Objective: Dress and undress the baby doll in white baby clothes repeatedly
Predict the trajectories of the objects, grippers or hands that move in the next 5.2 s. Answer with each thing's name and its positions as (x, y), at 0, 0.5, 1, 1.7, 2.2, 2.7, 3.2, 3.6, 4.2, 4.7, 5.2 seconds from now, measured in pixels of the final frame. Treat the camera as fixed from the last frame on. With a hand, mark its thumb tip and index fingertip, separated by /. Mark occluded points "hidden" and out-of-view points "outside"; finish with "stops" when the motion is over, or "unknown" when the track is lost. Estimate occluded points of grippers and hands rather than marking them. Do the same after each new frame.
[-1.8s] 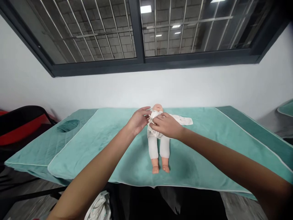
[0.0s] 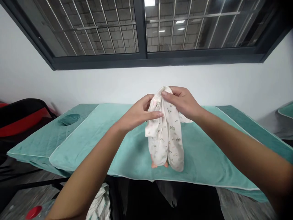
white printed baby pants: (165, 130) (158, 135) (157, 132) (157, 143) (158, 139) (162, 153) (158, 174) (161, 171) (164, 165) (164, 159) (163, 148)
baby doll: (159, 165) (159, 165) (159, 165) (159, 165) (159, 165) (159, 165) (159, 165) (159, 165) (162, 128) (162, 128) (161, 125)
left hand: (164, 113)/(162, 101) (164, 107)/(163, 108) (163, 121)/(164, 118) (160, 139)/(164, 130) (160, 124)/(162, 125) (157, 137)/(162, 136) (162, 159)/(163, 158) (165, 159)/(165, 157) (168, 152)/(167, 150) (165, 143)/(165, 143) (166, 135)/(165, 132)
right hand: (163, 93)/(161, 99) (163, 109)/(160, 109) (164, 121)/(161, 121) (164, 121)/(158, 122) (164, 127)/(158, 124) (164, 140)/(159, 143) (165, 166)/(163, 165) (171, 163)/(168, 162) (172, 155)/(173, 154) (175, 145)/(173, 144) (179, 134)/(178, 137)

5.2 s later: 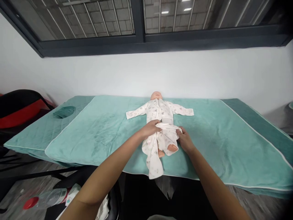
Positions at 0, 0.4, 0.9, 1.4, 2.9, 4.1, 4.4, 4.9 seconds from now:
white printed baby pants: (159, 144) (161, 137) (159, 139) (161, 140) (158, 136) (158, 159) (158, 152) (156, 147)
left hand: (163, 131)/(162, 127) (164, 114)/(160, 115) (159, 113)/(158, 115) (156, 121)/(159, 120) (157, 121)/(156, 119) (153, 159)/(153, 156) (149, 145)/(152, 144) (153, 122)/(152, 120)
right hand: (177, 129)/(176, 132) (179, 121)/(177, 122) (166, 122)/(167, 123) (161, 114)/(157, 115) (162, 134)/(154, 126) (156, 151)/(159, 145) (159, 142)/(160, 138) (164, 119)/(164, 121)

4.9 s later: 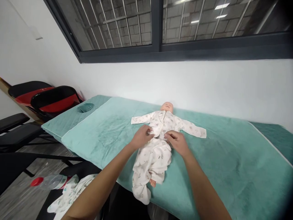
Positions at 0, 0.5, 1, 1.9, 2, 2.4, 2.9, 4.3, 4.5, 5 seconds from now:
white printed baby pants: (151, 164) (151, 164) (150, 166) (147, 158) (148, 157) (152, 157) (155, 153) (156, 151) (155, 153) (157, 149)
white long-sleeved baby shirt: (164, 123) (176, 127) (169, 124) stops
right hand: (165, 135)/(165, 137) (191, 135)/(191, 138) (170, 149)/(171, 149) (156, 146)/(162, 148) (162, 139)/(169, 141) (171, 131)/(174, 132) (170, 126)/(173, 127) (176, 125)/(176, 126) (170, 126)/(171, 126) (163, 115)/(165, 116)

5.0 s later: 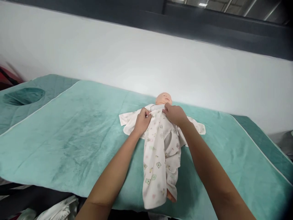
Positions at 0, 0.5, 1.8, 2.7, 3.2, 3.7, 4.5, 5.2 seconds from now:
left hand: (150, 115)/(149, 116) (145, 119)/(148, 117) (152, 120)/(150, 120) (164, 116)/(162, 114) (164, 110)/(160, 110) (165, 114)/(162, 112) (161, 111)/(161, 110) (159, 110)/(158, 112)
right hand: (163, 111)/(166, 112) (176, 122)/(176, 124) (174, 126)/(175, 123) (174, 124)/(175, 125) (170, 119)/(174, 122) (178, 119)/(180, 122) (177, 127)/(182, 130) (174, 113)/(172, 114)

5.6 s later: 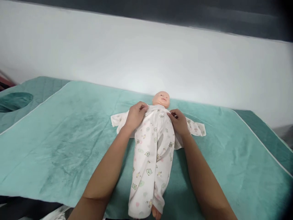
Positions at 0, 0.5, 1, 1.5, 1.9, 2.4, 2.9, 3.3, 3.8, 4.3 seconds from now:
white printed baby pants: (153, 158) (152, 157) (158, 167) (160, 190) (152, 179) (153, 181) (152, 172) (151, 172) (152, 163) (154, 160)
left hand: (146, 108)/(147, 109) (146, 109)/(145, 109) (140, 201)/(142, 189) outside/(138, 213) (116, 216)/(118, 219) outside/(142, 216) (119, 160)/(121, 169) (148, 127)/(148, 122) (141, 122)/(140, 123) (140, 123)/(141, 123)
right hand: (169, 114)/(169, 116) (168, 111)/(169, 111) (157, 215)/(160, 210) outside outside (172, 148)/(168, 143) (150, 112)/(153, 112) (148, 107)/(151, 108) (168, 116)/(171, 118) (166, 109)/(168, 110)

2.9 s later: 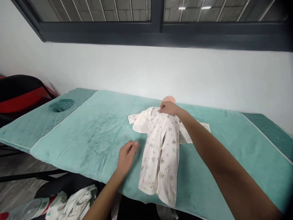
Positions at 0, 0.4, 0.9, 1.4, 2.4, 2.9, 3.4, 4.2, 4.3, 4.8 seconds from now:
white printed baby pants: (161, 154) (160, 153) (162, 145) (163, 145) (165, 151) (168, 153) (165, 156) (166, 159) stops
white long-sleeved baby shirt: (143, 120) (143, 120) (143, 120) (143, 120) (143, 120) (143, 120) (143, 120) (187, 128) (188, 128) (181, 125)
baby doll: (164, 126) (164, 126) (164, 126) (164, 126) (166, 127) (168, 128) (167, 131) (172, 132) stops
left hand: (137, 144)/(138, 151) (158, 122)/(158, 119) (152, 119)/(152, 121) (151, 120)/(152, 121) unknown
right hand: (159, 112)/(162, 111) (158, 108)/(160, 109) (174, 114)/(177, 116) (173, 109)/(174, 111) (179, 142)/(173, 141) (180, 141)/(175, 137) (184, 147)/(180, 151) (196, 135)/(197, 135) (199, 134)/(199, 136) (210, 135)/(209, 133)

